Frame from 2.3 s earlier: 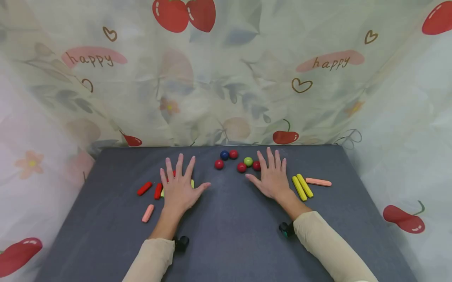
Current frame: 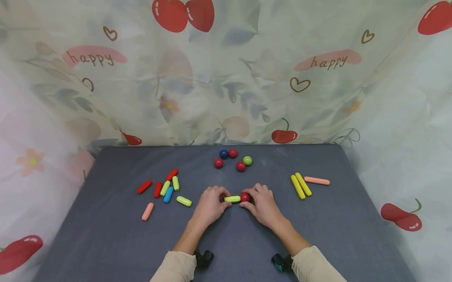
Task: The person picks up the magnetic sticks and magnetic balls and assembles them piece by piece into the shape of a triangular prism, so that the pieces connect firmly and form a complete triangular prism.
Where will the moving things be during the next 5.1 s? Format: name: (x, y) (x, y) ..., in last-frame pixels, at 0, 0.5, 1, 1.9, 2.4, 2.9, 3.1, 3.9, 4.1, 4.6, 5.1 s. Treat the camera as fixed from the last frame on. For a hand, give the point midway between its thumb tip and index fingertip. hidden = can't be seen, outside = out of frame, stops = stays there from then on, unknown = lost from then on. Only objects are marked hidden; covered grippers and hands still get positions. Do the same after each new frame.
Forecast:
red magnetic ball: (218, 164) (218, 164) (219, 162) (219, 198) stops
red magnetic ball: (241, 167) (241, 167) (241, 167) (241, 167) (241, 167) (241, 167) (241, 167) (241, 167) (241, 167) (240, 167) (236, 177)
short lime magnetic stick: (184, 201) (184, 201) (184, 201) (184, 201) (187, 200) (189, 198) (196, 186) (224, 184) stops
left hand: (231, 199) (216, 163) (222, 161) (221, 196) (208, 194) (193, 197) (198, 183) (225, 185) (225, 188) (220, 196) (221, 195)
right hand: (241, 197) (240, 196) (241, 196) (242, 196) (242, 197) (241, 197) (241, 197) (241, 197) (241, 197) (238, 166) (236, 175)

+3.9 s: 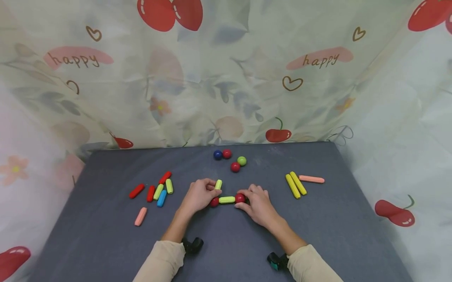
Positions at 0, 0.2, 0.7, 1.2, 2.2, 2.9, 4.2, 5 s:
red magnetic ball: (240, 199) (240, 199) (238, 203) (238, 207) (214, 198) stops
red magnetic ball: (214, 202) (215, 202) (211, 202) (213, 201) (226, 177) stops
red magnetic ball: (235, 168) (235, 168) (235, 168) (231, 178) (242, 193) (242, 193) (240, 197) (241, 197)
short lime magnetic stick: (227, 200) (227, 200) (227, 200) (225, 204) (221, 187) stops
short lime magnetic stick: (218, 186) (218, 187) (216, 189) (220, 189) (233, 186) stops
short lime magnetic stick: (169, 186) (169, 186) (169, 186) (169, 186) (169, 186) (199, 181) (228, 198) (228, 198)
short blue magnetic stick: (162, 198) (162, 198) (162, 198) (162, 198) (162, 198) (162, 198) (162, 198) (204, 185)
left hand: (220, 186) (220, 190) (215, 198) (216, 197) unknown
right hand: (236, 198) (236, 198) (232, 167) (230, 176) (240, 192) (240, 192) (239, 196) (239, 196)

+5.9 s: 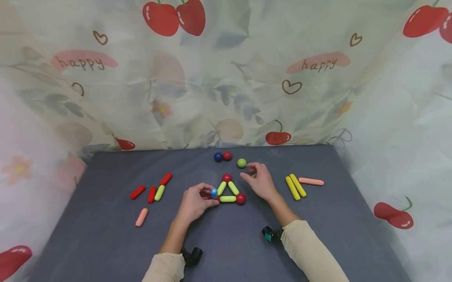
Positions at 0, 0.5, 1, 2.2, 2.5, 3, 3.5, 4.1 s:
red magnetic ball: (215, 199) (216, 199) (216, 200) (220, 183) (228, 180) (228, 180) (228, 180) (234, 178)
red magnetic ball: (227, 179) (227, 179) hidden (243, 194) (245, 197) stops
red magnetic ball: (241, 199) (241, 199) hidden (220, 206) (220, 201) (219, 201) (219, 201) (220, 197)
green magnetic ball: (242, 163) (240, 165) (216, 186) (221, 171) (230, 167) (230, 167) (230, 167) (235, 166)
short lime magnetic stick: (222, 188) (222, 188) (222, 188) (231, 188) (236, 188) stops
short lime magnetic stick: (234, 188) (234, 188) hidden (232, 200) stops
short lime magnetic stick: (228, 199) (228, 199) (228, 199) (221, 194) (224, 189) (224, 189) (224, 189) (227, 186)
short blue magnetic stick: (214, 193) (215, 193) (215, 194) (221, 178) (229, 175) (229, 175) (229, 175) (234, 174)
short red magnetic stick: (166, 179) (166, 179) (166, 179) (166, 179) (166, 179) (168, 178) (170, 173) (209, 181)
left hand: (218, 194) (218, 194) (218, 193) (222, 201) (214, 191) (170, 174) (173, 170) (211, 179)
right hand: (242, 172) (240, 164) (218, 183) (240, 192) (243, 196) stops

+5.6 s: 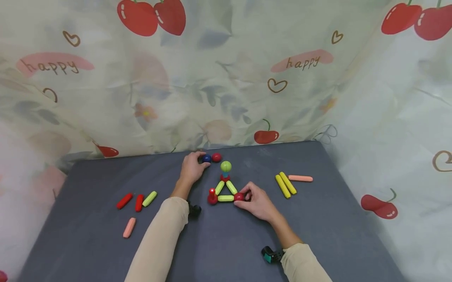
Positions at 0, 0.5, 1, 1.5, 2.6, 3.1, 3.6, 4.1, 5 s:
red magnetic ball: (225, 179) (225, 179) (225, 179) (221, 177) (207, 184) (206, 192) stops
red magnetic ball: (239, 197) (239, 197) (239, 198) (239, 193) (231, 180) (218, 172) stops
red magnetic ball: (213, 200) (213, 200) (213, 200) (213, 200) (222, 202) (231, 191) stops
green magnetic ball: (226, 166) (226, 166) (226, 166) (222, 164) (206, 172) (205, 179) stops
blue magnetic ball: (207, 159) (194, 168) (209, 185) (212, 187) (223, 192) (234, 180) (235, 180) (235, 180) hidden
short lime magnetic stick: (232, 187) (232, 187) (232, 187) (230, 184) (219, 182) (213, 181) stops
short lime magnetic stick: (226, 198) (226, 198) (226, 198) (226, 196) hidden (224, 182) stops
short blue magnetic stick: (225, 174) (225, 174) (225, 174) (222, 172) (206, 180) (206, 187) stops
short red magnetic stick: (212, 193) (212, 193) (212, 193) (213, 194) (223, 199) (233, 187) (233, 187) (233, 187) hidden
long yellow magnetic stick: (283, 186) (283, 186) (283, 186) (283, 186) (283, 186) (283, 186) (276, 185) (269, 183) (220, 166)
left hand: (208, 157) (198, 166) (212, 183) (210, 187) (207, 182) (208, 190) stops
right hand: (237, 197) (237, 196) (237, 196) (237, 191) (223, 195) (232, 190) (257, 185) (266, 187) (217, 168)

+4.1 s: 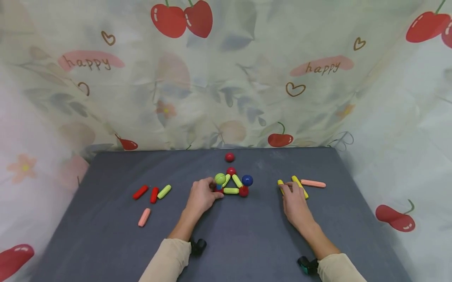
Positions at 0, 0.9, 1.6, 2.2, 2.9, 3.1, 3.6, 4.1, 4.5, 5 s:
short lime magnetic stick: (165, 192) (165, 192) (165, 192) (165, 192) (165, 192) (165, 192) (165, 192) (182, 176) (232, 167) (234, 177)
long yellow magnetic stick: (281, 186) (234, 165) (229, 182) (232, 184) stops
left hand: (222, 188) (221, 188) (221, 189) (221, 189) (223, 185) (222, 180) (181, 181) (185, 176) (231, 168) (235, 176)
right hand: (278, 189) (232, 166) (229, 182) (240, 183) stops

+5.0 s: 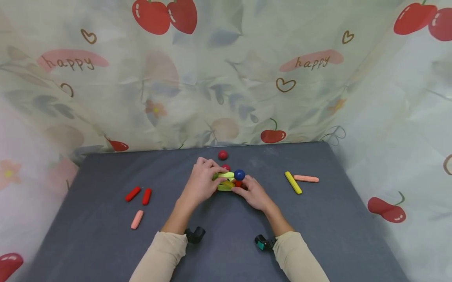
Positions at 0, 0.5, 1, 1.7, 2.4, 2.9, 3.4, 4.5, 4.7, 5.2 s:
red magnetic ball: (212, 189) (211, 189) (221, 184) (235, 177) (242, 185) (242, 191) (246, 188) (249, 184) stops
red magnetic ball: (227, 168) (226, 170) (243, 185) (230, 201) (218, 196) (223, 194) stops
red magnetic ball: (237, 187) (235, 191) (226, 203) (211, 185) (220, 173) (227, 171) stops
red magnetic ball: (222, 156) (222, 156) (222, 156) (222, 156) (222, 156) (222, 156) (222, 156) (212, 153) (207, 160) (227, 179)
green magnetic ball: (210, 176) (208, 176) (218, 168) (237, 165) (243, 173) (250, 173) stops
blue magnetic ball: (239, 175) (236, 178) (229, 192) (212, 172) (221, 160) (227, 160) stops
short lime magnetic stick: (232, 182) (233, 188) (235, 195) (221, 192) (219, 183) (225, 180) (225, 180) (225, 180) (225, 180) hidden
short lime magnetic stick: (225, 188) (222, 190) (223, 186) (225, 181) (231, 180) (237, 179) stops
short lime magnetic stick: (226, 175) (223, 177) (223, 179) (225, 169) (232, 166) (238, 166) stops
short blue magnetic stick: (211, 184) (210, 184) (220, 180) (236, 174) (241, 182) (247, 181) stops
short red magnetic stick: (238, 183) (235, 186) (227, 199) (212, 180) (221, 168) (227, 167) stops
short red magnetic stick: (147, 197) (147, 197) (147, 197) (147, 197) (165, 184) (213, 184) (226, 187) stops
long yellow magnetic stick: (227, 183) (223, 184) (222, 190) (224, 176) (231, 173) (237, 173) stops
left hand: (227, 175) (212, 187) (223, 188) (192, 184) (172, 182) (217, 182) (216, 181) (213, 152) (210, 159) (229, 177)
right hand: (232, 184) (233, 186) (236, 182) (235, 175) (241, 183) (240, 188) (242, 185) (247, 182) stops

